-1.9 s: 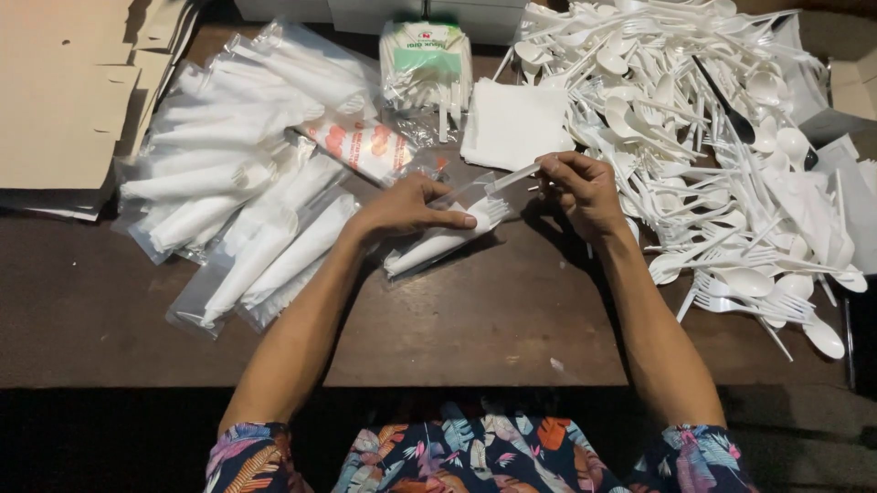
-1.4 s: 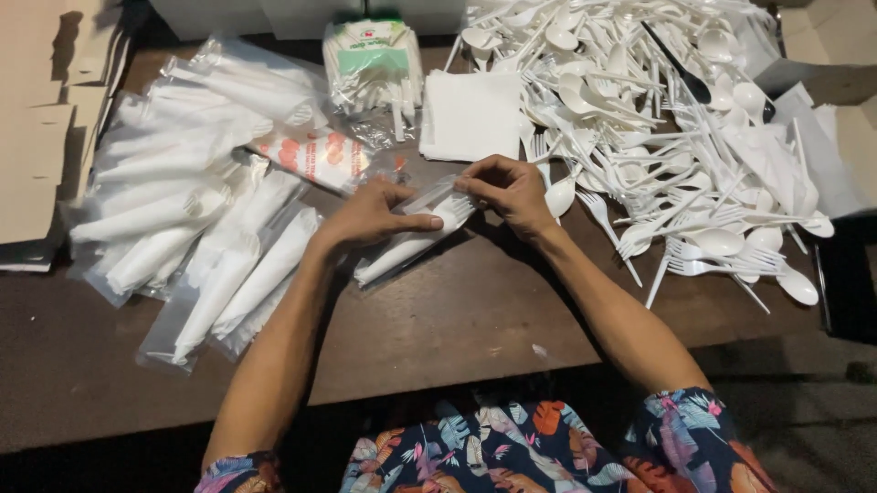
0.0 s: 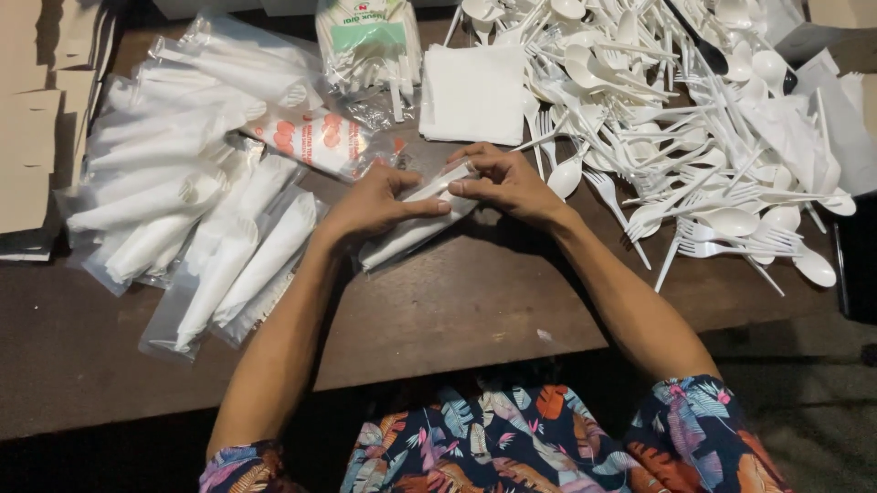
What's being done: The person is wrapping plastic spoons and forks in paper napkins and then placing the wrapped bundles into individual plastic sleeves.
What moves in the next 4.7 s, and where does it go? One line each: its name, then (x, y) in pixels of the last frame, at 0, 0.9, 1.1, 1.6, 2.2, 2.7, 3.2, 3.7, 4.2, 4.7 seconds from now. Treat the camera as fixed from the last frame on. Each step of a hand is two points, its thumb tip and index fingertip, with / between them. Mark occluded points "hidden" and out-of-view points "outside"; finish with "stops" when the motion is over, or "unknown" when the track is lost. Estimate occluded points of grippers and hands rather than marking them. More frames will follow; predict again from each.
clear plastic sleeve with wrapped cutlery: (418, 222) (425, 217) (425, 217) (427, 223) (426, 220) (441, 207) (406, 162) (251, 81) stops
left hand: (442, 211)/(431, 206) (442, 208)/(424, 212) (441, 207)/(424, 212) (451, 216)/(439, 209) (451, 216)/(446, 206) (451, 209)/(443, 192) (368, 191)/(359, 159) (217, 120)/(167, 89) (412, 163)/(411, 146) (489, 140)/(493, 122)
right hand: (453, 194)/(446, 178) (480, 140)/(482, 168) (478, 144)/(476, 177) (458, 184)/(446, 176) (457, 170)/(441, 162) (471, 173)/(479, 148) (443, 159)/(449, 147) (273, 98)/(283, 107) (508, 128)/(511, 115) (513, 146)/(520, 134)

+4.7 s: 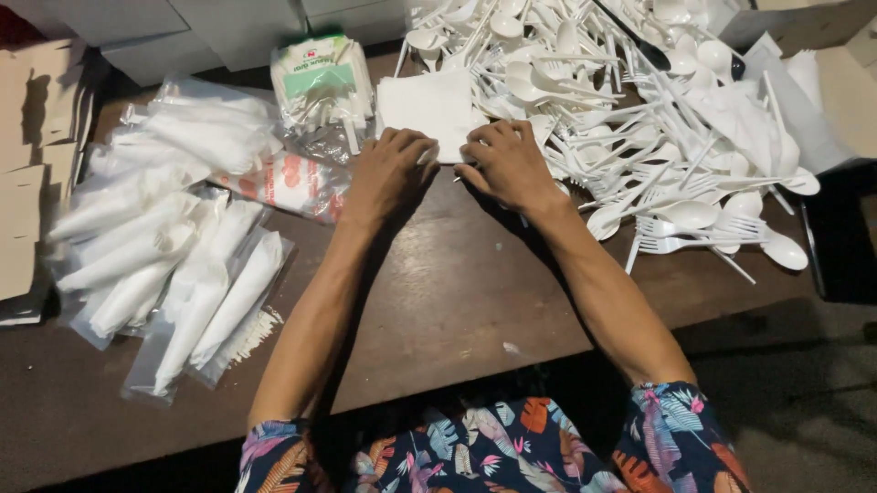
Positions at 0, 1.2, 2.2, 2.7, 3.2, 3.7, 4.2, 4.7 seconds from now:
white paper napkin: (428, 116) (426, 157) (402, 238) (399, 211) (393, 209) (407, 212) (406, 211) (394, 201)
white paper napkin: hidden hidden hidden hidden hidden hidden (411, 172) (410, 150)
left hand: (433, 165)/(435, 148) (380, 161)/(388, 159) (383, 270)/(386, 268) (390, 268)/(384, 251) (389, 264)/(380, 254) (388, 201)/(359, 160) (364, 183)/(358, 177) (354, 171)/(362, 162)
right hand: (460, 168)/(466, 156) (473, 165)/(461, 155) (413, 189)/(408, 120) (412, 148)/(425, 141) (426, 97)/(431, 98) (428, 157)/(433, 112) (444, 123)/(445, 110) (424, 162)/(413, 134)

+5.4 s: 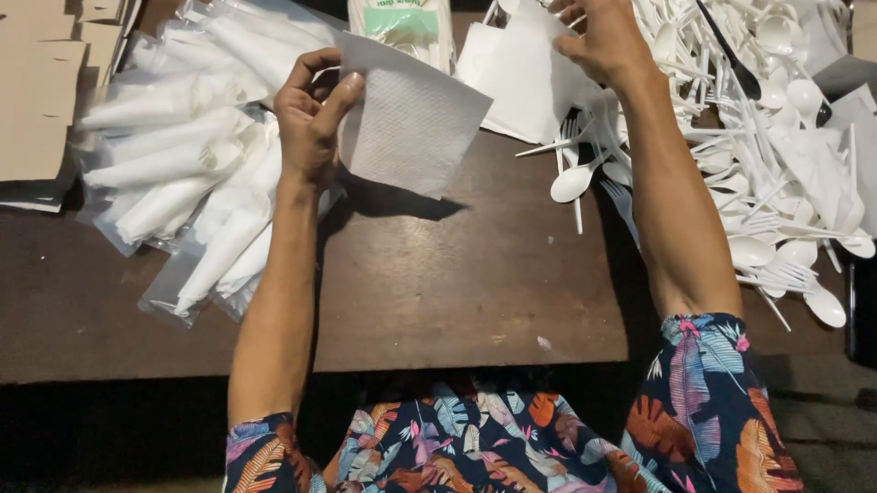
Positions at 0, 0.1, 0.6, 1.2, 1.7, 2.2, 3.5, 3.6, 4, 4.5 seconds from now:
white paper napkin: (408, 120) (413, 124) (454, 153) (470, 250) stops
white paper napkin: (534, 68) (515, 82) stops
white plastic spoon: hidden hidden hidden hidden hidden hidden (845, 74) (853, 70) (823, 70) hidden
left hand: (359, 81)/(344, 58) (366, 87)/(352, 63) (414, 126)/(406, 105) (435, 242)/(435, 186) (452, 288)/(449, 222) (527, 213)/(536, 192) (703, 163)/(718, 126) (697, 166)/(713, 125) (674, 172)/(682, 120) (674, 164)/(675, 125)
right hand: (558, 42)/(556, 16) (542, 37)/outside (493, 139)/(490, 114) (506, 236)/(509, 182) (497, 272)/(491, 229) (701, 132)/(697, 113) outside outside (869, 34)/(862, 63) (810, 14)/(816, 27)

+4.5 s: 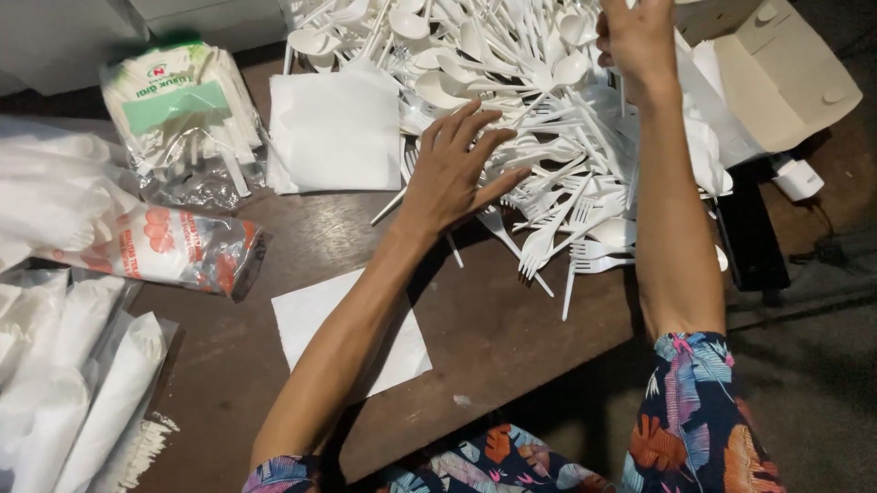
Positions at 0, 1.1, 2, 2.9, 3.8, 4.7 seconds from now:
white plastic spoon: hidden (547, 16) (491, 105) (371, 228) (316, 380) (330, 374)
white plastic fork: hidden hidden (418, 125) (216, 203) (203, 229) (223, 235)
left hand: (523, 177)/(511, 134) (518, 179)/(506, 147) (418, 135)/(421, 132) (194, 243)/(223, 254) (204, 252)/(188, 228) (220, 256)/(209, 235)
right hand: outside (525, 42)/(531, 24) (470, 135)/(461, 108) (392, 230)/(381, 203) (357, 353)/(326, 349) (359, 350)/(341, 345)

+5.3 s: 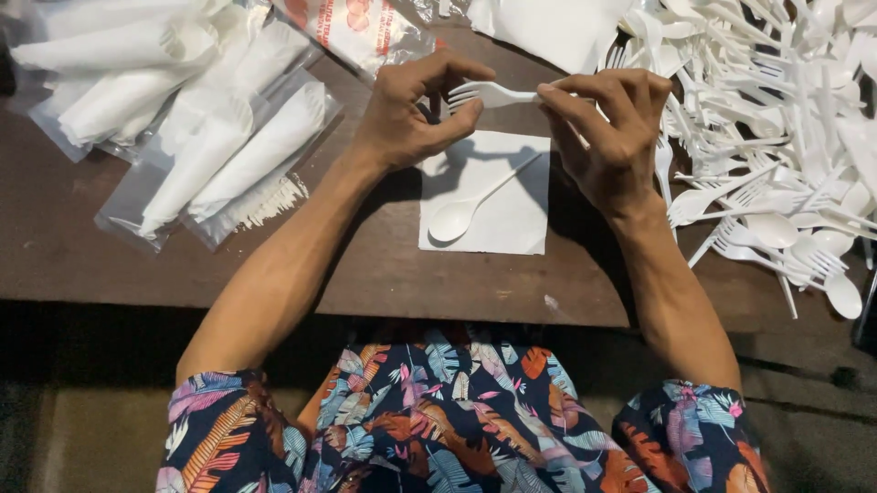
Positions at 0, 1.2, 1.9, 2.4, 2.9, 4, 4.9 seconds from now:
white paper napkin: (485, 192) (485, 192) (481, 186) (479, 182) (475, 177) (480, 185) (501, 205)
white plastic spoon: (478, 201) (469, 210) (468, 200) (468, 196) (463, 187) hidden hidden
white plastic fork: (504, 95) (473, 203) (471, 193) (471, 190) (468, 180) (470, 173) hidden
left hand: (482, 102)/(487, 80) (445, 137)/(433, 120) (441, 128)/(436, 107) (449, 105)/(437, 88) (451, 108)/(443, 91) (488, 123)/(479, 116) (487, 211)/(480, 205)
right hand: (539, 98)/(545, 88) (502, 199)/(484, 168) (500, 195)/(489, 178) (499, 192)/(498, 176) (498, 186)/(493, 169) (507, 180)/(518, 97) (516, 171)/(517, 161)

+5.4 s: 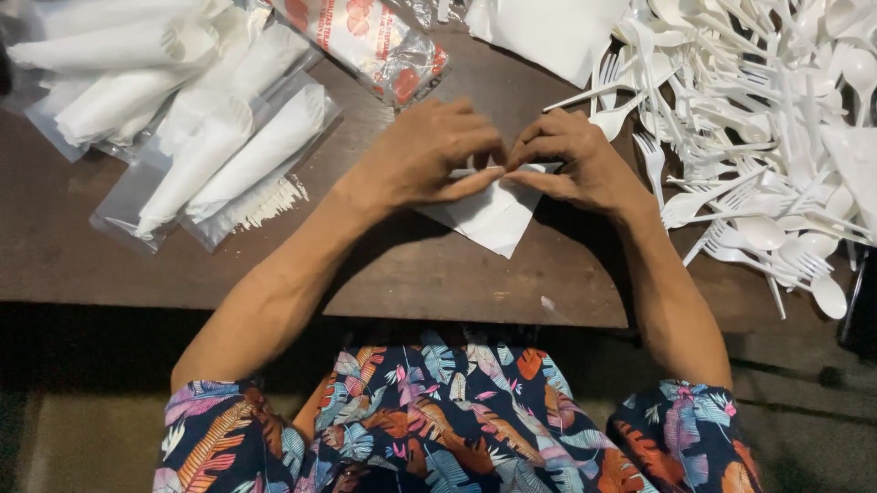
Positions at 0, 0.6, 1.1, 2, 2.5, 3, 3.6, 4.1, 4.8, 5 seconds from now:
white paper napkin: (485, 205) (483, 202) (483, 204) (482, 195) (462, 96) (468, 100) (508, 83) (517, 80) (506, 96) (489, 110)
white plastic fork: hidden hidden hidden hidden (458, 60) (475, 58) (539, 36) (536, 33) (522, 44) (505, 59)
left hand: (495, 174)/(489, 166) (487, 180)/(468, 161) (486, 180)/(469, 163) (503, 185)/(504, 129) (508, 112)/(485, 42) (499, 116)/(486, 75) (494, 124)/(481, 105) (495, 112)/(480, 93) (487, 113)/(477, 51) (492, 150)/(504, 80)
right hand: (507, 178)/(513, 172) (532, 174)/(531, 160) (513, 177)/(514, 167) (518, 179)/(533, 163) (508, 131)/(515, 116) (498, 152)/(508, 110) (517, 125)/(524, 107) (514, 114)/(526, 98) (517, 137)/(513, 124) (506, 146)/(503, 130)

